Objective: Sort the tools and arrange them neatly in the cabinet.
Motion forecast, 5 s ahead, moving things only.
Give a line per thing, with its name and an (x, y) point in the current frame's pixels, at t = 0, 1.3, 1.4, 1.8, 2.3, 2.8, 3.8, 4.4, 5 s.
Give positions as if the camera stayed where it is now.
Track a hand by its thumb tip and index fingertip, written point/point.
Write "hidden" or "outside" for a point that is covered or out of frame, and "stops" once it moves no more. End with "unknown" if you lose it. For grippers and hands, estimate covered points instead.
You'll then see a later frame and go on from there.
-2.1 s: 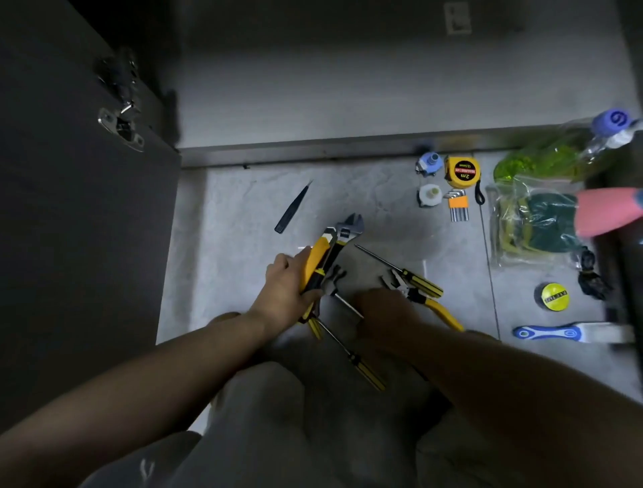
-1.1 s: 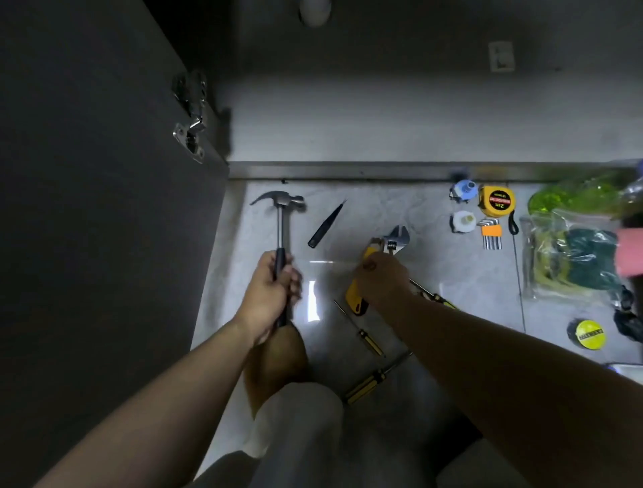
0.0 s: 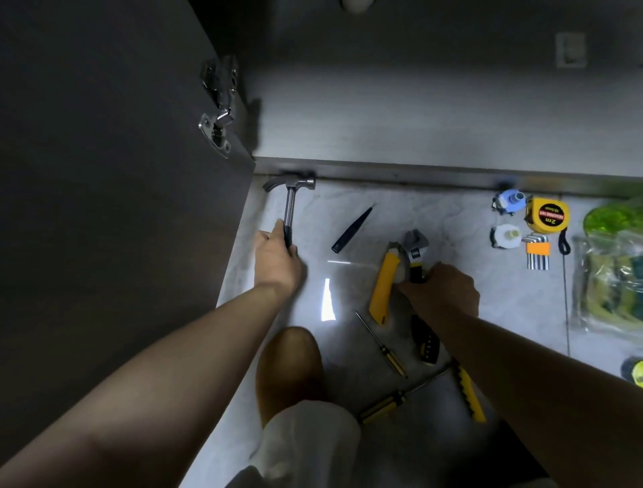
adjustable wrench: (417, 276) (328, 265) (313, 253) (306, 238) (306, 236) (302, 238) stops
yellow utility knife: (385, 283) (385, 283) (385, 283) (380, 282) (386, 281) (389, 281) (415, 266) (327, 251) (327, 251)
yellow-handled pliers: (466, 387) (466, 387) (466, 387) (466, 387) (466, 387) (466, 387) (466, 387) (466, 387) (474, 370)
black tweezers: (353, 229) (353, 229) (353, 229) (353, 229) (353, 229) (353, 229) (396, 223) stops
left hand: (288, 243)/(278, 219) (328, 266)/(336, 256) (311, 256)/(320, 244) (309, 250)/(318, 233) (301, 252)/(304, 227) (291, 258)/(291, 227) (389, 249)/(391, 241) (326, 261)/(325, 252) (331, 273)/(318, 238)
right hand: (396, 274)/(422, 286) (346, 280)/(341, 274) (364, 276)/(353, 271) (382, 295)/(377, 267) (379, 302)/(377, 271) (375, 305)/(379, 272) (394, 282)/(400, 256) (388, 296)/(389, 273) (426, 320)/(443, 324)

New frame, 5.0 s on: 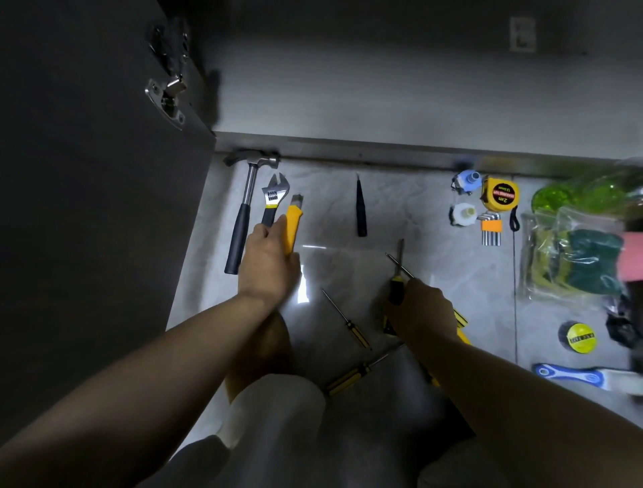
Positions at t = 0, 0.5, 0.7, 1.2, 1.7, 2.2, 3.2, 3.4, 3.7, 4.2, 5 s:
yellow utility knife: (291, 229) (290, 235) (290, 235) (290, 235) (322, 227) (345, 230) (336, 234) (337, 234) (335, 232) (329, 228) (330, 227)
yellow-handled pliers: (430, 339) (433, 325) (437, 326) (433, 326) (397, 264) (357, 242) (295, 216) stops
left hand: (297, 252)/(284, 217) (369, 297)/(381, 264) (382, 325)/(407, 287) (343, 271)/(351, 250) (325, 249)/(326, 217) (349, 232)/(355, 240) (312, 249)/(289, 211) (315, 250)/(300, 214) (313, 251)/(285, 205) (306, 259)/(287, 208) (325, 250)/(331, 228)
right hand: (389, 295)/(404, 298) (448, 341)/(473, 331) (444, 338)/(465, 325) (415, 340)/(443, 326) (375, 282)/(398, 286) (337, 257)/(356, 270) (335, 274)/(327, 237) (335, 274)/(328, 236) (335, 271)/(329, 234) (332, 267)/(325, 228) (375, 235)/(374, 222)

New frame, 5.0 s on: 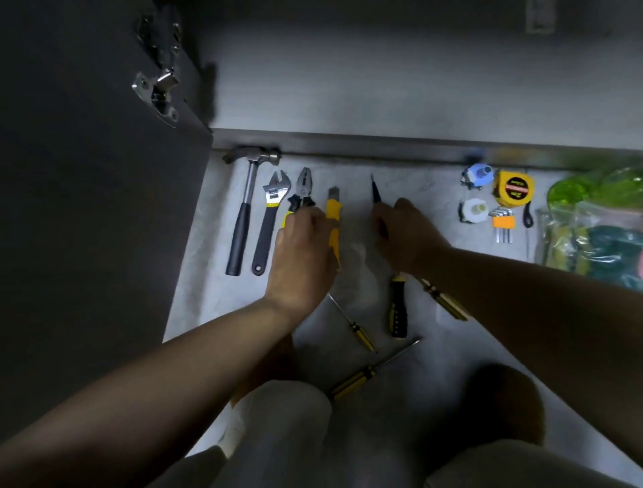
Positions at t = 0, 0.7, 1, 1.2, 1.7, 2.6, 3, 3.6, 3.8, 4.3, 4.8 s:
black tweezers: (378, 201) (497, 269) (501, 283) stops
screwdriver with black dotted grip: (398, 294) (398, 294) (399, 288) (392, 278) (363, 257) (355, 239) (363, 225) stops
long yellow-black striped screwdriver: (432, 289) (432, 289) (432, 289) (432, 289) (432, 289) (432, 289) (403, 249) (385, 231) stops
long yellow-black striped screwdriver: (371, 370) (371, 370) (371, 370) (371, 370) (370, 374) (384, 267) (432, 296) (442, 280) (442, 280) (442, 280) (422, 280)
left hand: (329, 251)/(334, 228) (362, 330)/(377, 306) (349, 335)/(365, 332) (364, 315)/(375, 305) (359, 281)/(360, 269) (363, 269)/(347, 237) (368, 264)/(370, 235) (353, 268)/(363, 235) (353, 269)/(362, 236) (350, 273)/(358, 239) (343, 281)/(358, 253)
right hand: (381, 234)/(380, 221) (467, 305)/(474, 294) (388, 320)/(403, 304) (377, 307)/(392, 300) (375, 345)/(384, 358) (382, 276)/(387, 288) (405, 257)/(408, 264) (379, 253)/(394, 242) (380, 251)/(392, 241) (389, 255)/(396, 250) (409, 307)/(409, 289)

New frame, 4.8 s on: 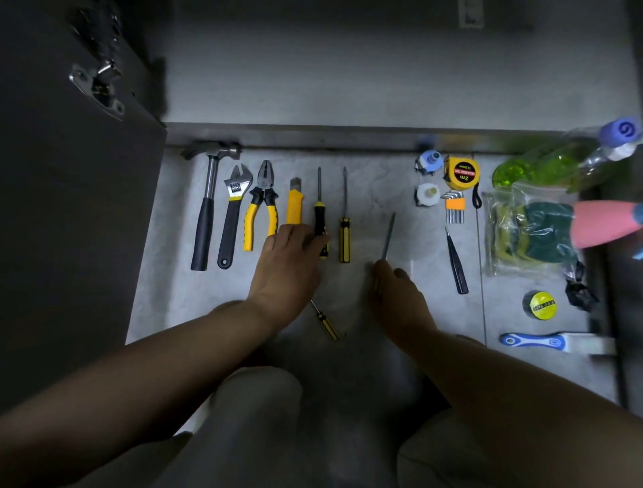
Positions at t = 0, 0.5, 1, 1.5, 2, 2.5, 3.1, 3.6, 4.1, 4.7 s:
black tweezers: (456, 262) (456, 262) (456, 262) (456, 262) (456, 262) (433, 253) (406, 223) (406, 222) (403, 226) (403, 226)
long yellow-black striped screwdriver: (383, 262) (370, 220) stops
small yellow-black screwdriver: (320, 316) (326, 323) (358, 290) (397, 236) (385, 230) (385, 225) stops
left hand: (308, 268)/(321, 240) (325, 324)/(339, 308) (355, 291)/(366, 285) (336, 251)/(348, 241) (335, 255)/(351, 244) (344, 255)/(356, 248) (336, 260)/(351, 251) (330, 257)/(343, 250) (332, 259)/(345, 250) (269, 226)/(273, 210)
right hand: (372, 288)/(371, 271) (364, 250)/(376, 230) (352, 299)/(349, 298) (387, 251)/(397, 252) (388, 247)/(401, 244) (432, 278)/(442, 264) (388, 249)/(396, 252) (383, 251)/(388, 256) (406, 244)/(417, 236) (361, 220)/(371, 211)

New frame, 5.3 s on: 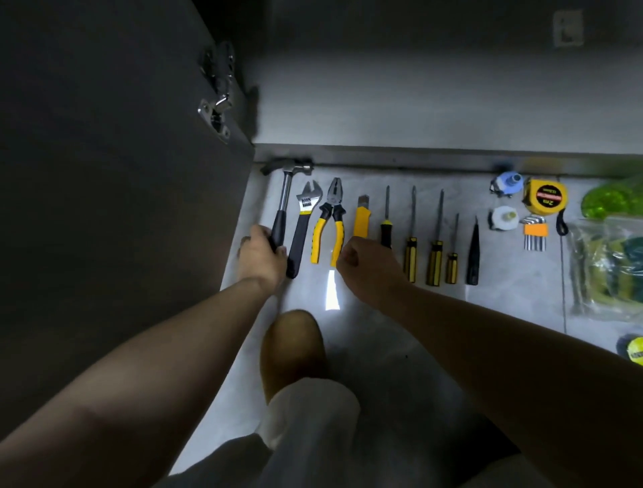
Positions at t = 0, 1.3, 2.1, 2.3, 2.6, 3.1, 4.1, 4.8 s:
claw hammer with black grip: (280, 216) (364, 230) hidden hidden hidden hidden (288, 42) (280, 36)
adjustable wrench: (302, 228) (301, 230) hidden hidden hidden hidden (427, 101) (425, 115)
left hand: (281, 246)/(271, 236) (300, 253)/(286, 241) unknown
right hand: (342, 256)/(345, 262) (357, 242)/(360, 243) unknown

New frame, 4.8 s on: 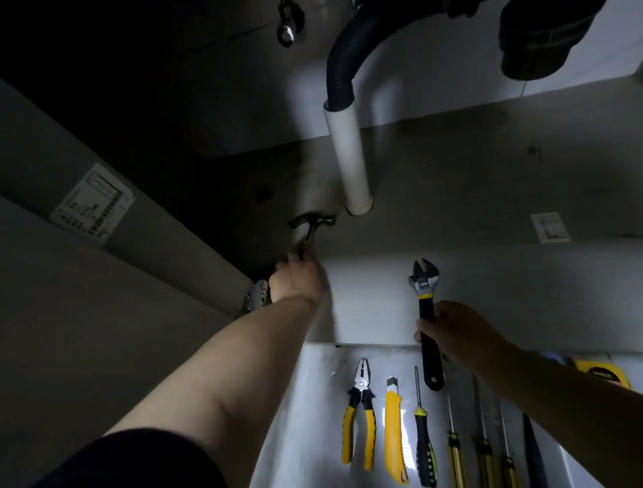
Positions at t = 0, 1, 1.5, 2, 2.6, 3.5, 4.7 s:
claw hammer with black grip: (304, 252) (293, 265) stops
adjustable wrench: (428, 323) (402, 316) (354, 292) (315, 271) (312, 273) (307, 279) (307, 279)
yellow utility knife: (394, 431) (394, 431) (394, 431) (394, 431) (394, 431) (394, 431) (377, 419)
yellow-handled pliers: (360, 408) (360, 408) (360, 408) (360, 408) (360, 408) (366, 408) (338, 369)
left hand: (301, 269)/(301, 240) (347, 282)/(343, 279) (353, 296)/(356, 290) (321, 297)/(308, 266) (313, 301)/(312, 268) (349, 400)/(346, 378) (352, 414)/(325, 374)
right hand: (417, 320)/(420, 332) (405, 316)/(404, 322) (389, 322)/(373, 294) (401, 359)/(405, 296) (403, 359)/(406, 296) (415, 374)/(405, 329) (371, 436)/(385, 413)

